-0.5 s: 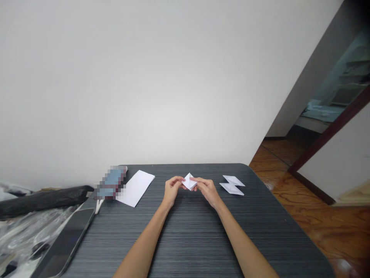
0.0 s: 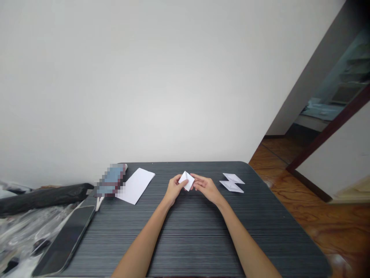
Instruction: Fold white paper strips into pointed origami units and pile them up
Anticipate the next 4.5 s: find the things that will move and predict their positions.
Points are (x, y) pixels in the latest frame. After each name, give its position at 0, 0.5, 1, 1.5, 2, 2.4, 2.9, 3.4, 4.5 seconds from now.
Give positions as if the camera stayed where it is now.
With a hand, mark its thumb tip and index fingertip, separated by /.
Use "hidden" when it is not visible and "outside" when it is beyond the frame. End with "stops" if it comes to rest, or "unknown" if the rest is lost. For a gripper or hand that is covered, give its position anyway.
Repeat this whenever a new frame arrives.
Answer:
folded white origami unit: (187, 181) (189, 186) (189, 186) (189, 185) (190, 186) (193, 189) (190, 190) stops
left hand: (189, 181)/(189, 179) (193, 185)/(194, 185) (185, 178)/(187, 180) (186, 178)/(187, 179) (191, 188)/(193, 184) (189, 191)/(193, 188) (187, 192)/(189, 192) (184, 188)/(186, 190) (182, 189)/(182, 188)
right hand: (193, 185)/(190, 174) (196, 180)/(192, 182) (194, 180)/(192, 182) (192, 181)/(191, 179) (192, 184)/(192, 183) (196, 190)/(193, 185) (196, 192)/(192, 194) (194, 187)/(193, 190) (192, 189)/(193, 189)

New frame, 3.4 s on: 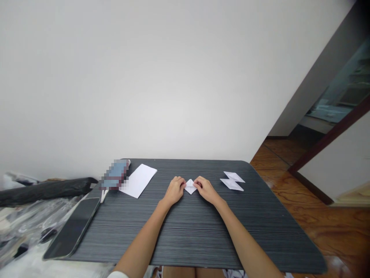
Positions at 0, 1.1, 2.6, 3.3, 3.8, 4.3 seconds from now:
left hand: (186, 184)/(187, 186) (184, 185)/(183, 184) (185, 188)/(186, 187) (188, 187)/(185, 183) (187, 183)/(188, 180) (188, 181)/(189, 174)
right hand: (195, 184)/(194, 187) (193, 186)/(194, 186) (193, 183)/(195, 182) (193, 183)/(192, 182) (192, 183)/(192, 181) (197, 182)/(197, 179)

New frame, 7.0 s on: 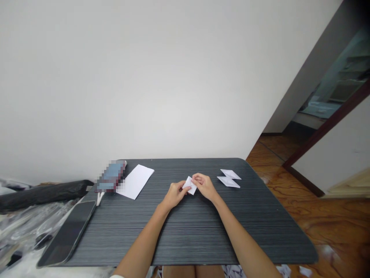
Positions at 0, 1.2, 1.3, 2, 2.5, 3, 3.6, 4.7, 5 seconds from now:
left hand: (190, 187)/(192, 188) (185, 191)/(188, 195) (185, 191)/(187, 194) (182, 189)/(189, 187) (190, 193)/(188, 194) (187, 181)/(187, 184) (185, 179)/(185, 175) (188, 181)/(183, 177) (191, 183)/(190, 182)
right hand: (191, 180)/(193, 181) (194, 192)/(190, 196) (193, 190)/(190, 195) (191, 187)/(193, 181) (201, 185)/(194, 179) (186, 179)/(186, 183) (189, 179)/(184, 176) (190, 178)/(187, 175) (190, 177)/(190, 178)

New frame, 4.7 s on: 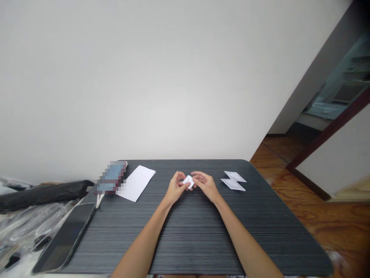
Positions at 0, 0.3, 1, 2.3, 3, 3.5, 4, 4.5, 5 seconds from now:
left hand: (191, 184)/(185, 179) (194, 185)/(193, 184) (198, 189)/(198, 193) (190, 183)/(193, 181) (190, 189)/(193, 182) (189, 188)/(193, 182) (189, 186)/(192, 185) stops
right hand: (193, 181)/(190, 177) (193, 179)/(192, 180) (193, 178)/(191, 183) (190, 183)/(188, 182) (198, 179)/(195, 182) (196, 188)/(192, 186) (196, 186)/(193, 186) (196, 182)/(197, 184) (196, 182)/(197, 184)

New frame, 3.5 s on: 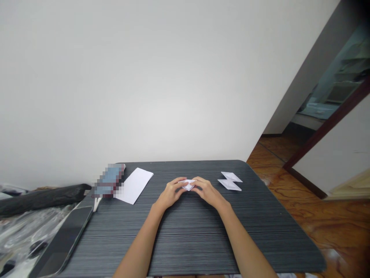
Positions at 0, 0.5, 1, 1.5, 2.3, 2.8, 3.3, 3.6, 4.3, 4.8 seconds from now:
folded white origami unit: (189, 185) (189, 184) (188, 182) (189, 182) (188, 181) (188, 182) (187, 183) (188, 185) (191, 196) (218, 190)
left hand: (186, 189)/(190, 184) (186, 188)/(189, 186) (186, 185)/(189, 184) (186, 187)/(187, 186) (186, 184)/(187, 181) (184, 181)/(187, 182) (189, 186)/(189, 188) (185, 184)/(191, 188) (187, 193)/(189, 208) (153, 194)/(154, 186)
right hand: (193, 189)/(189, 187) (192, 187)/(190, 188) (192, 184)/(193, 186) (192, 183)/(194, 185) (193, 183)/(191, 185) (194, 180)/(193, 179) (191, 183)/(189, 181) (193, 182)/(190, 185) (200, 199)/(191, 195) (231, 198)/(224, 191)

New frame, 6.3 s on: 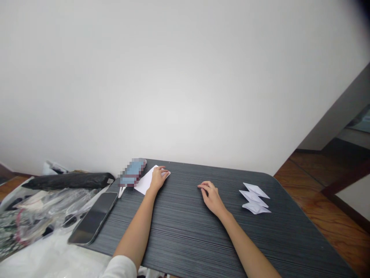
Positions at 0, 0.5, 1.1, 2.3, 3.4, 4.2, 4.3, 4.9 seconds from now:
flat white paper sheet: (147, 180) (147, 180) (156, 178) (167, 175) (169, 174) (160, 173) (163, 170) (197, 175)
left hand: (170, 172)/(169, 171) (154, 198)/(156, 180) (155, 194)/(154, 188) (174, 188)/(175, 187) (177, 191)/(176, 188) (153, 175)/(154, 172) (153, 170)/(153, 169) (182, 164)/(181, 169)
right hand: (203, 189)/(197, 187) (203, 190)/(198, 188) (204, 190)/(198, 188) (175, 183)/(172, 184) (178, 182)/(176, 183) (166, 181)/(163, 184) (164, 182)/(163, 187) (213, 172)/(212, 172)

